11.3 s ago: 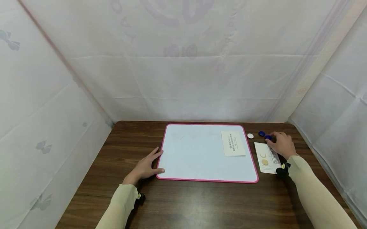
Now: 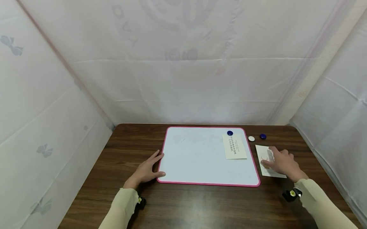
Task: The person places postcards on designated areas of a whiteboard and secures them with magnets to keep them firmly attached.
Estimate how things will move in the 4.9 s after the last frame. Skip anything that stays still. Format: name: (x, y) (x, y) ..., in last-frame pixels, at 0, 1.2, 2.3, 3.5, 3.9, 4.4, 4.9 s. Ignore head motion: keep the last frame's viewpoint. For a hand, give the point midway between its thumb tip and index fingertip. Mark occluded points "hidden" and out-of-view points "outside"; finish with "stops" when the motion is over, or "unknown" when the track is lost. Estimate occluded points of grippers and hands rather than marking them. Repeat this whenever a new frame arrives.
white postcard with gold moon drawings: (271, 162) (270, 161) (270, 159) (270, 155) (269, 152) (266, 149) (261, 146)
right hand: (263, 156) (263, 160) (266, 157) (269, 150) (268, 146) (265, 143) (259, 140)

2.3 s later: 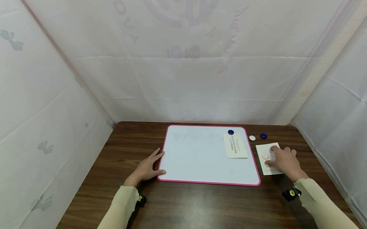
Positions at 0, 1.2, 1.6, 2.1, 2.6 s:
white postcard with gold moon drawings: (271, 159) (271, 155) (270, 152) (267, 149) (262, 146)
right hand: (267, 157) (270, 149) (269, 146) (266, 143) (260, 140)

